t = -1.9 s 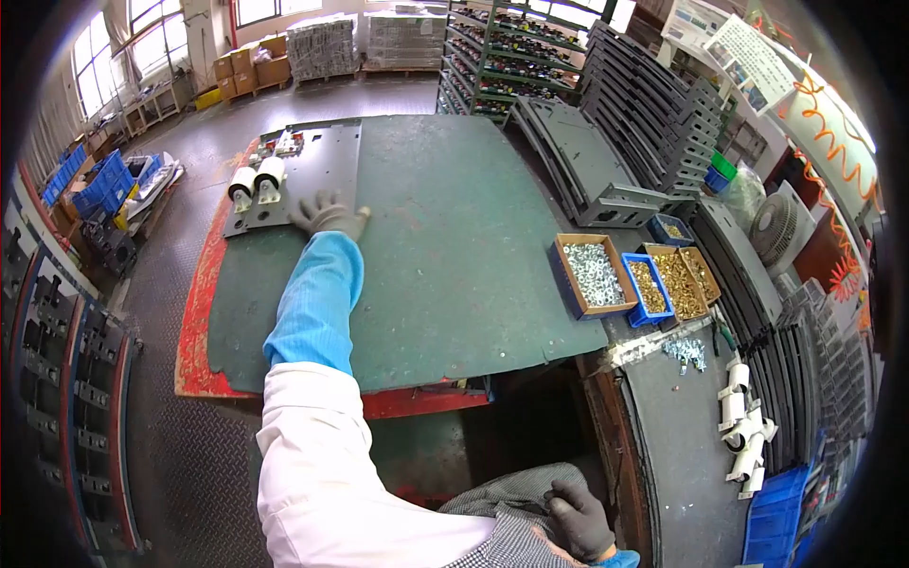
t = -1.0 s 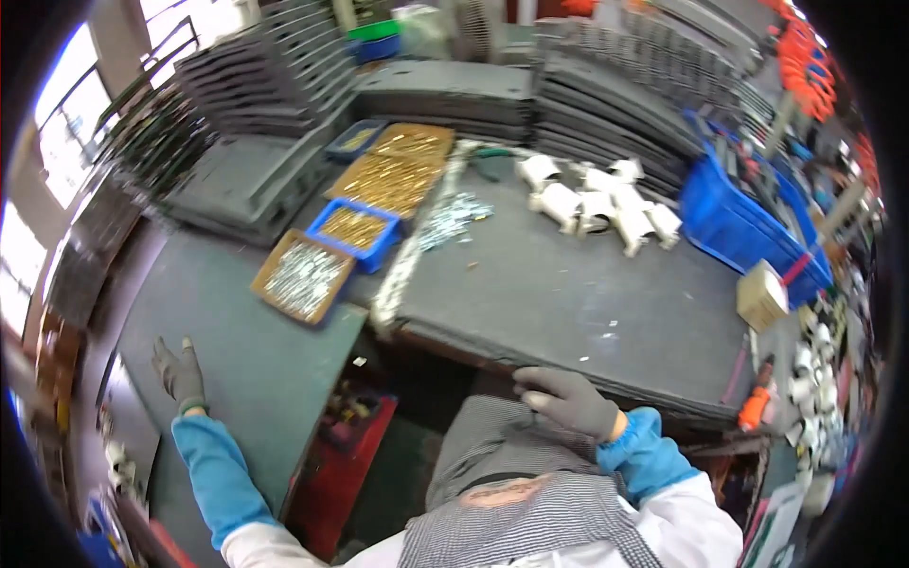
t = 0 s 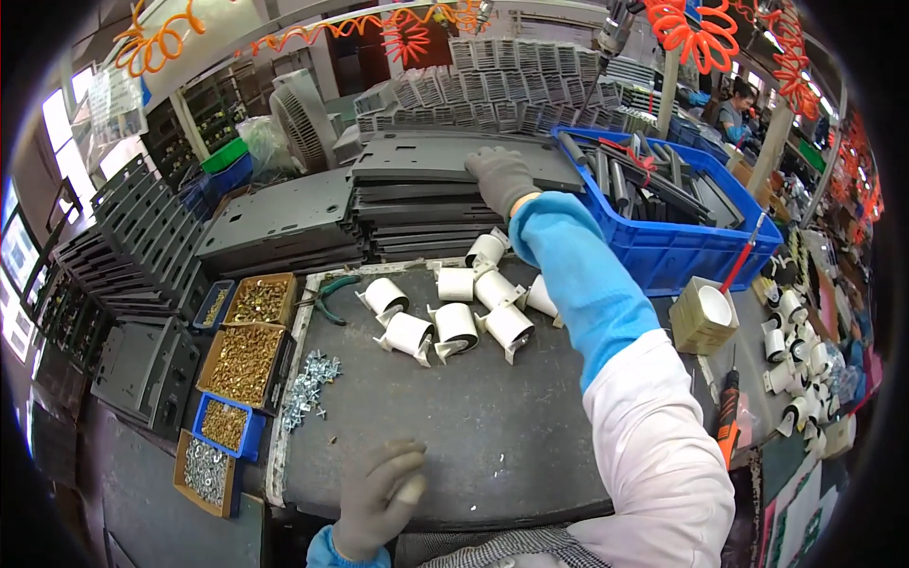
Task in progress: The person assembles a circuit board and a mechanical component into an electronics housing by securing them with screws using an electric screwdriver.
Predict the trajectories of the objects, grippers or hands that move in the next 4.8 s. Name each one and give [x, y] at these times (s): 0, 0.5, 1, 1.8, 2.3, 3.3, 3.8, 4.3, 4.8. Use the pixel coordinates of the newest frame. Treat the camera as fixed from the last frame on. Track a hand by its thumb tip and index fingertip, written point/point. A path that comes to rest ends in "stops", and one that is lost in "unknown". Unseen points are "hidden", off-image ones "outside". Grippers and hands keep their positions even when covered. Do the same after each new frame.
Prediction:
gray metal plate with holes: [462, 159] [434, 170] [522, 441] [521, 432] stops
red-handled brush: [741, 258] [741, 258] [741, 258] [741, 258] [744, 248] [732, 315] [801, 328] [725, 328] [721, 380]
cardboard box with a tub of white paste: [704, 315] [704, 315] [704, 315] [704, 315] [704, 315] [693, 321] [675, 324] stops
left hand: [420, 480]/[419, 461] [417, 486]/[421, 457] [454, 528]/[496, 520] [476, 507]/[495, 524] [378, 478]/[362, 452] [377, 460]/[368, 444] [379, 460]/[370, 443] [378, 458]/[369, 442] [393, 462]/[384, 443]
right hand: [484, 176]/[473, 166] [559, 132]/[540, 69] [542, 376]/[532, 349] [719, 337]/[718, 318] [718, 278]/[726, 257] [722, 309]/[734, 294] [790, 316]/[788, 290] [701, 330]/[700, 325] [712, 360]/[712, 339]

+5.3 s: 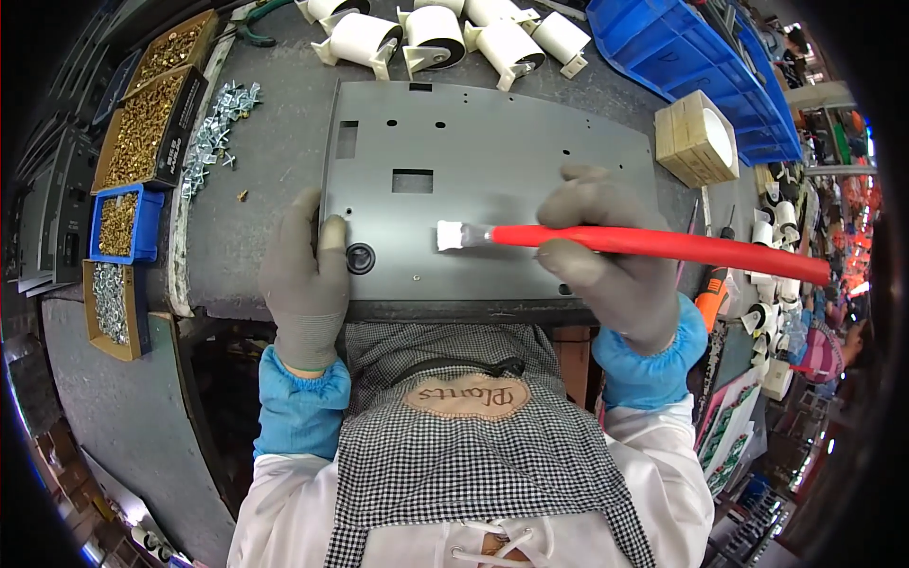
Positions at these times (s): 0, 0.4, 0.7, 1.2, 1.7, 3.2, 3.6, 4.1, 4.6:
red-handled brush: [625, 241] [580, 231] [589, 229] [617, 231] [606, 187] [819, 261] [806, 194] [778, 168] [778, 168]
left hand: [329, 225]/[315, 193] [328, 227]/[317, 194] [334, 228]/[319, 198] [327, 226]/[314, 195] [333, 227]/[319, 198] [320, 227]/[309, 197] [322, 219]/[307, 189] [308, 213]/[285, 186] [301, 218]/[277, 191]
right hand: [548, 250]/[559, 222] [472, 261]/[491, 238] [493, 255]/[515, 239] [544, 254]/[558, 238] [483, 235]/[489, 216] [809, 217]/[816, 192] [805, 195]/[802, 179] [762, 291]/[768, 289] [722, 315]/[727, 299]

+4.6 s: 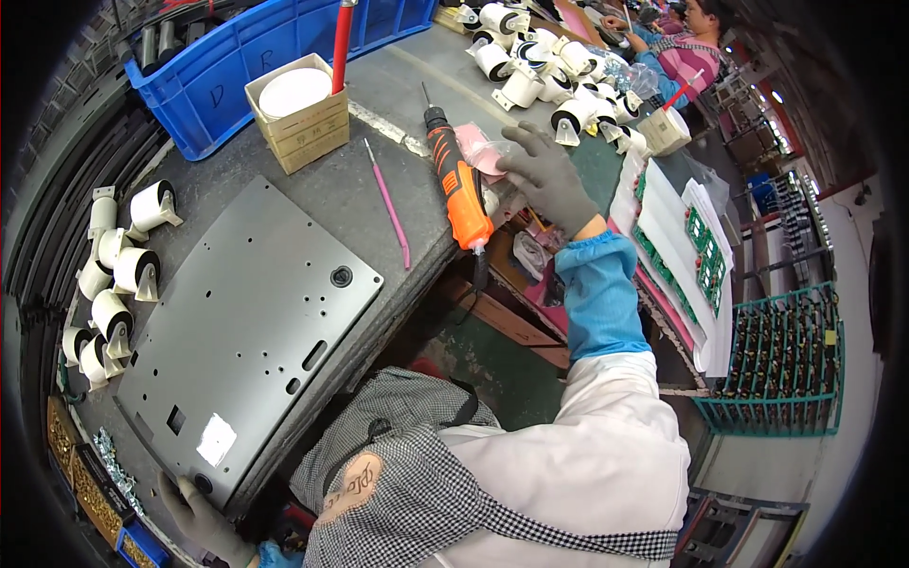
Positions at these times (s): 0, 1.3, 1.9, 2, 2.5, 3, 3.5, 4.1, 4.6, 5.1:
pink rectangular pad: [480, 149] [221, 440] [226, 430] [223, 432] [215, 438] stops
thin pink pointed tool: [389, 207] [389, 207] [389, 207] [389, 207] [389, 207] [426, 202] [414, 241] [193, 365] [203, 377] [195, 394]
left hand: [177, 481]/[161, 474] [192, 476]/[186, 475] [207, 447]/[203, 465] [208, 447]/[205, 465] [251, 455]/[213, 441] [266, 454]/[219, 435] [264, 463]/[213, 442] [270, 468]/[216, 444] [256, 466]/[215, 455] [254, 465]/[213, 450]
right hand: [515, 177]/[499, 162] [214, 447]/[210, 433] [235, 428]/[211, 404] [235, 429]/[211, 404] [321, 228]/[330, 180] [393, 179]/[385, 147] [348, 201]/[334, 143] [176, 427]/[177, 415] [192, 449]/[193, 437] [189, 462]/[190, 450]

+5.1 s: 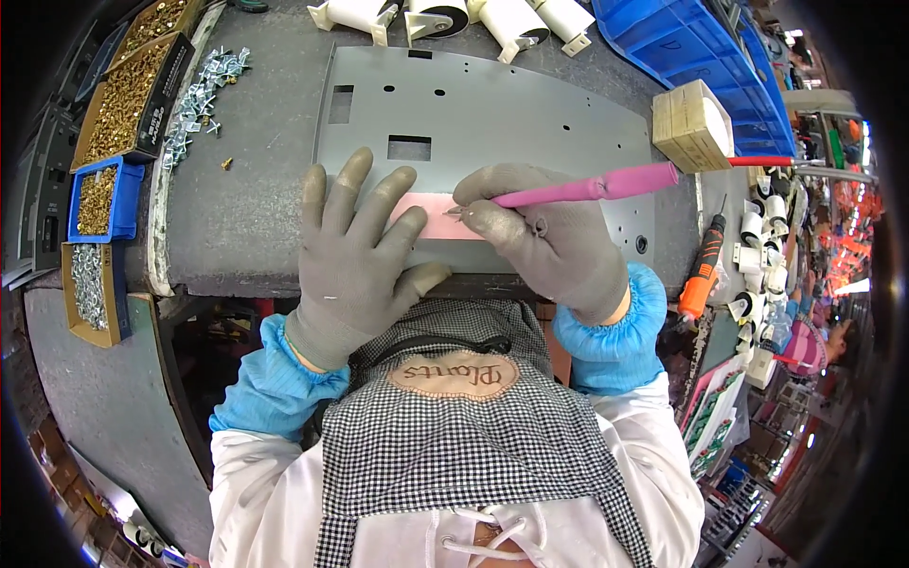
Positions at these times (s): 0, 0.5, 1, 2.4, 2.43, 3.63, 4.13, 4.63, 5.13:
thin pink pointed tool: [568, 190] [644, 210] [592, 200] [714, 268] [714, 268] [680, 237] stops
left hand: [437, 274]/[411, 216] [448, 294]/[436, 219] [443, 288]/[417, 215] [400, 256]/[396, 204] [402, 254]/[397, 202] [614, 331]/[631, 290] [610, 332]/[629, 292] [629, 339]/[644, 299] [637, 342]/[664, 299]
right hand: [469, 215]/[464, 203] [584, 206]/[566, 179] [516, 214]/[502, 206] [692, 258]/[698, 232] [700, 258]/[706, 233] [711, 430]/[737, 413] [721, 423]/[745, 406] [714, 423]/[739, 410] [767, 409]/[793, 340]

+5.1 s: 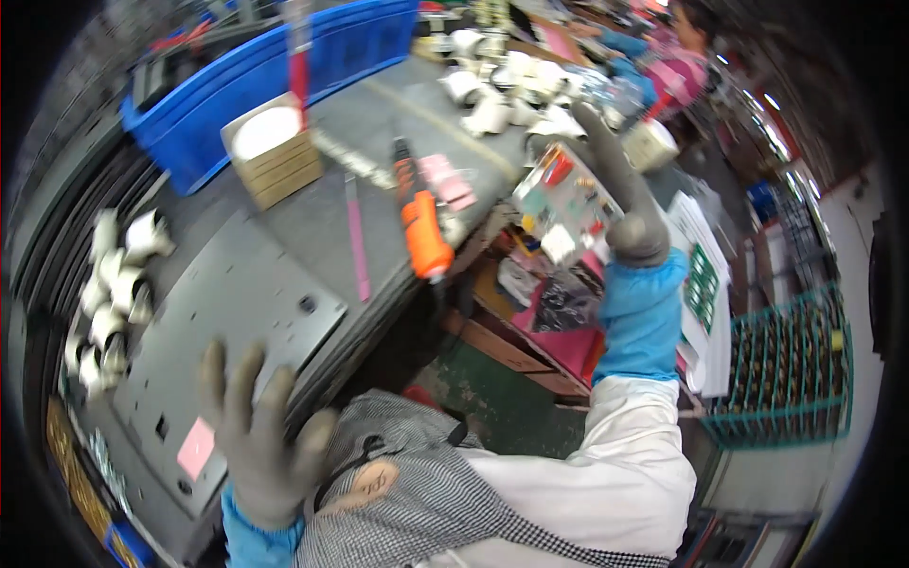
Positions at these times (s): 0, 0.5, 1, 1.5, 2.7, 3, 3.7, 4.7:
small circuit board: [564, 206] [224, 421] [149, 445] [129, 445] [156, 448] [193, 455] stops
orange and black electric screwdriver: [419, 213] [419, 213] [419, 213] [419, 213] [419, 213] [419, 213] [419, 213] [449, 195]
left hand: [322, 412]/[281, 372] [256, 457]/[167, 388] [168, 458]/[121, 432] [124, 462]/[103, 436] [190, 493]/[124, 427] [222, 491]/[163, 438] [223, 489]/[167, 435] [138, 546]/[131, 545]
right hand: [618, 232]/[570, 113] [207, 382]/[167, 355] [109, 413]/[118, 400] [162, 469]/[72, 378] [201, 461]/[127, 402] [238, 471]/[173, 424] [243, 475]/[183, 425] [456, 179]/[424, 158]

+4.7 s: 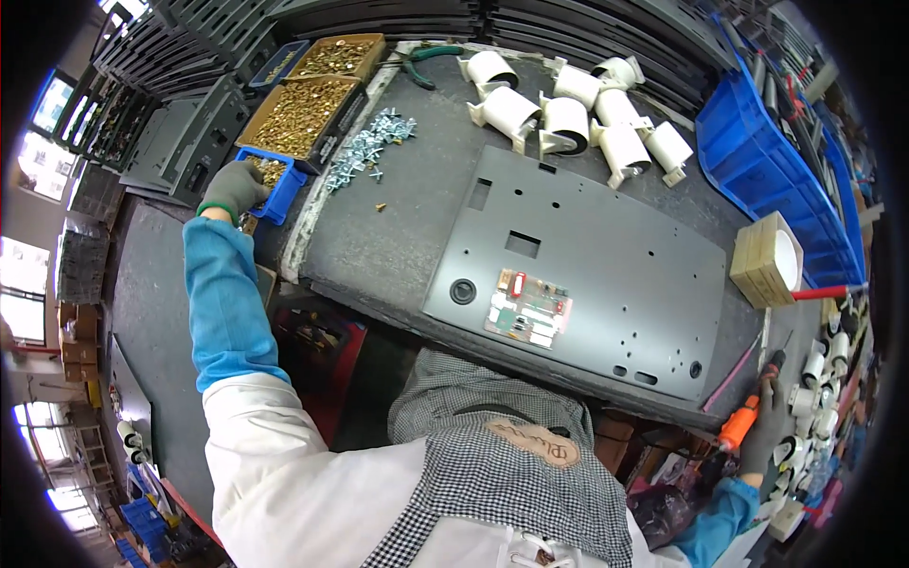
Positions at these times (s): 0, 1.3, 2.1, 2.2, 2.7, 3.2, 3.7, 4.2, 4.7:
orange and black electric screwdriver: [748, 408] [745, 463] [699, 469] [696, 469] [691, 462] [683, 433] [658, 399] [599, 359] [553, 297]
small brass screw: hidden [525, 373] [529, 387] [527, 389] [521, 375] [511, 368] [499, 328] [470, 329] hidden
left hand: [263, 194]/[256, 183] [515, 375]/[543, 359] [530, 396]/[527, 388] [533, 397]/[526, 385] [529, 390]/[522, 376] [520, 378]/[511, 364] [488, 348]/[484, 243] [495, 336]/[536, 246] [500, 337]/[530, 270]
right hand: [761, 409]/[772, 380] [786, 512]/[829, 395] [736, 529]/[797, 395] [734, 529]/[794, 391] [734, 508]/[793, 375] [734, 464]/[780, 347] [711, 421]/[787, 310] [608, 353]/[692, 223] [487, 309]/[500, 274]

